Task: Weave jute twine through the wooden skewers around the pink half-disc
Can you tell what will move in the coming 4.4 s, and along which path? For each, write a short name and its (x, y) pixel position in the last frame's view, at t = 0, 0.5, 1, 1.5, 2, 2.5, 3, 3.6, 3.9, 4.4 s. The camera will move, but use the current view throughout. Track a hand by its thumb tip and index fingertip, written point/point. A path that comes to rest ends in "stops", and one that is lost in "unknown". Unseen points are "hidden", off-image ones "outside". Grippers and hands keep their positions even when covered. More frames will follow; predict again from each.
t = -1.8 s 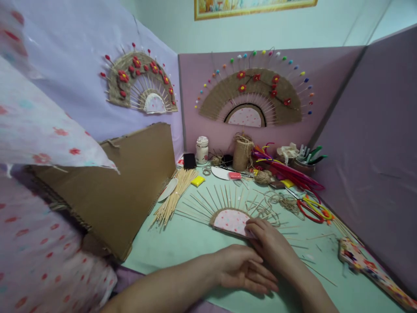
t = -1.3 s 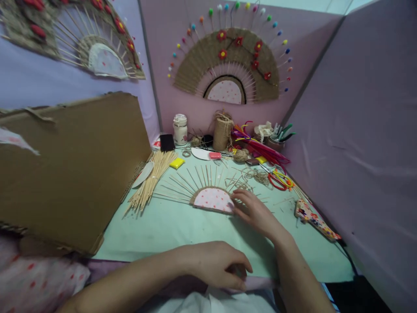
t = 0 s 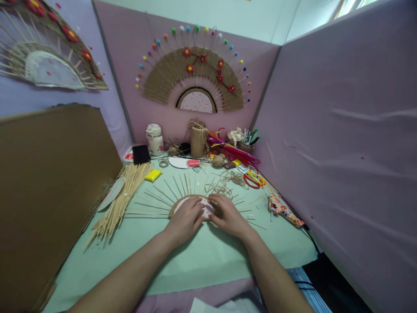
pink half-disc with wooden skewers: (194, 207) (192, 207) (192, 192) (191, 189) (175, 167) (173, 174) (173, 176) (180, 179) stops
left hand: (205, 216)/(208, 209) (210, 229)/(212, 231) (207, 200)/(209, 201) (201, 198)/(203, 200) (188, 180)/(195, 177) (181, 184)/(186, 180) (184, 184)/(186, 182) (191, 189)/(195, 189) stops
right hand: (212, 215)/(207, 200) (210, 219)/(206, 202) (213, 206)/(206, 201) (212, 199)/(205, 191) (234, 179)/(231, 168) (211, 183)/(209, 182) (196, 198)/(200, 202) (198, 193)/(197, 193) stops

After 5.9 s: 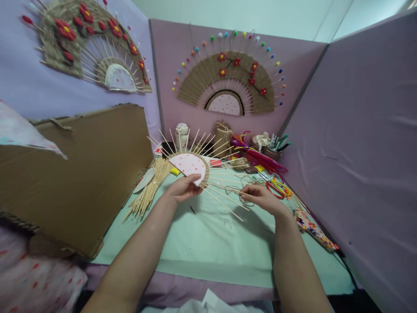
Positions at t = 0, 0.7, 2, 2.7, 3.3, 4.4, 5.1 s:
pink half-disc with wooden skewers: (190, 166) (192, 167) (217, 184) (212, 179) (197, 171) (188, 166) (187, 165)
left hand: (201, 176)/(202, 175) (203, 177)/(204, 175) (227, 202)/(232, 199) (222, 195)/(228, 190) (208, 182)/(215, 177) (200, 175)/(203, 170) (199, 173)/(202, 168)
right hand: (242, 195)/(241, 197) (258, 199)/(257, 199) (246, 177)/(247, 179) (246, 177)/(247, 179) (245, 178)/(246, 179) (253, 180)/(254, 177) (253, 178)/(254, 176)

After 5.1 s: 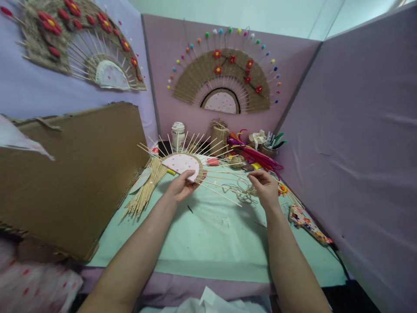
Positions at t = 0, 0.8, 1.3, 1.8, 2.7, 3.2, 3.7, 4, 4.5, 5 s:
pink half-disc with wooden skewers: (183, 164) (197, 171) (221, 189) (218, 185) (202, 173) (195, 170) (204, 175) (219, 187) (223, 189) (219, 186)
left hand: (195, 172)/(199, 167) (205, 182)/(212, 177) (225, 205)/(233, 200) (223, 205)/(232, 195) (210, 187)/(216, 178) (204, 182)/(208, 173) (208, 188)/(217, 181) (219, 203)/(232, 195) (222, 209)/(237, 199) (220, 206)/(232, 195)
right hand: (249, 176)/(251, 174) (247, 174)/(250, 174) (246, 174)/(250, 175) (250, 172)/(253, 173) (253, 172)/(258, 169) (260, 173)/(264, 166) (252, 172)/(257, 170) (248, 173)/(252, 172) (248, 173)/(252, 172) (252, 172)/(257, 172)

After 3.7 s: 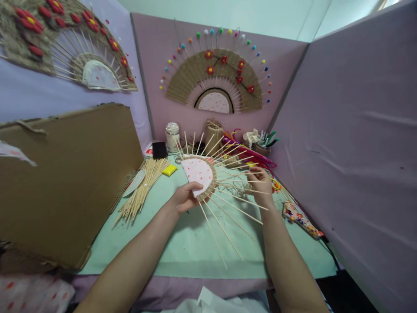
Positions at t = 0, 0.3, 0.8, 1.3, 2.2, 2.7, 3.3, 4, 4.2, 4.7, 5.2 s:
pink half-disc with wooden skewers: (199, 176) (214, 187) (218, 189) (215, 186) (194, 172) (206, 179) (218, 190) (216, 188) (216, 188) (213, 191) (215, 193)
left hand: (203, 188)/(212, 181) (215, 202)/(227, 194) (218, 209)/(232, 198) (216, 206)/(228, 195) (200, 187)/(209, 174) (206, 194)/(217, 185) (215, 199)/(230, 198) (214, 202)/(230, 192) (213, 203)/(228, 194) (208, 193)/(226, 187) (213, 200)/(226, 189)
right hand: (247, 171)/(251, 169) (242, 172)/(247, 171) (243, 172)/(246, 171) (246, 171)/(252, 171) (259, 168)/(263, 164) (253, 169)/(258, 168) (245, 171)/(247, 172) (248, 171)/(251, 170) (248, 170)/(251, 170) (240, 173)/(242, 173) (237, 174)/(240, 174)

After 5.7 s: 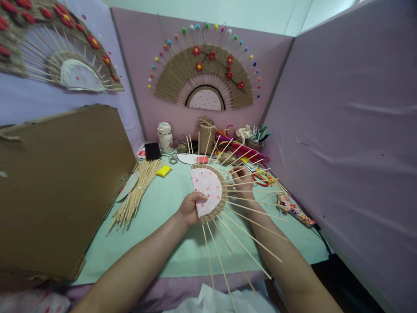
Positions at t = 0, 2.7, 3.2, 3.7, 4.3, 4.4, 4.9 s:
pink half-disc with wooden skewers: (208, 190) (193, 181) (196, 185) (193, 183) (189, 182) (190, 183) (193, 184)
loose jute twine strand: (231, 183) hidden hidden (242, 186) (235, 181) stops
left hand: (206, 199)/(219, 184) (187, 183)/(205, 174) (190, 190)/(207, 176) (188, 190)/(201, 176) (184, 184)/(200, 174) (186, 185)/(202, 174) (187, 187)/(203, 179)

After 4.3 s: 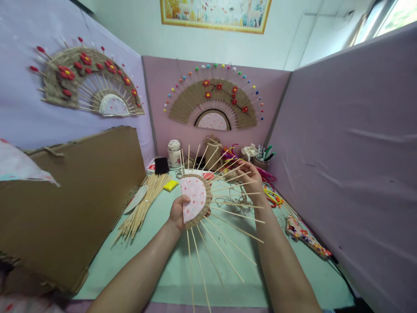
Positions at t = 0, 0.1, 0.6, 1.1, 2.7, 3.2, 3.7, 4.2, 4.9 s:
pink half-disc with wooden skewers: (194, 198) (195, 199) (198, 201) (202, 203) (196, 198) (201, 210) (202, 211) (196, 204) (196, 206)
left hand: (190, 200)/(205, 190) (191, 201)/(207, 191) (193, 203)/(208, 196) (196, 205)/(213, 197) (194, 203)/(203, 190) (199, 205)/(209, 202) (200, 208)/(210, 202) (194, 200)/(202, 196) (194, 200)/(204, 198)
right hand: (238, 171)/(240, 164) (241, 169)/(243, 162) (249, 169)/(253, 162) (255, 169)/(261, 162) (214, 183)/(215, 183) (213, 180)/(214, 180) (212, 173)/(214, 173) (236, 170)/(234, 166) (245, 164)/(245, 157)

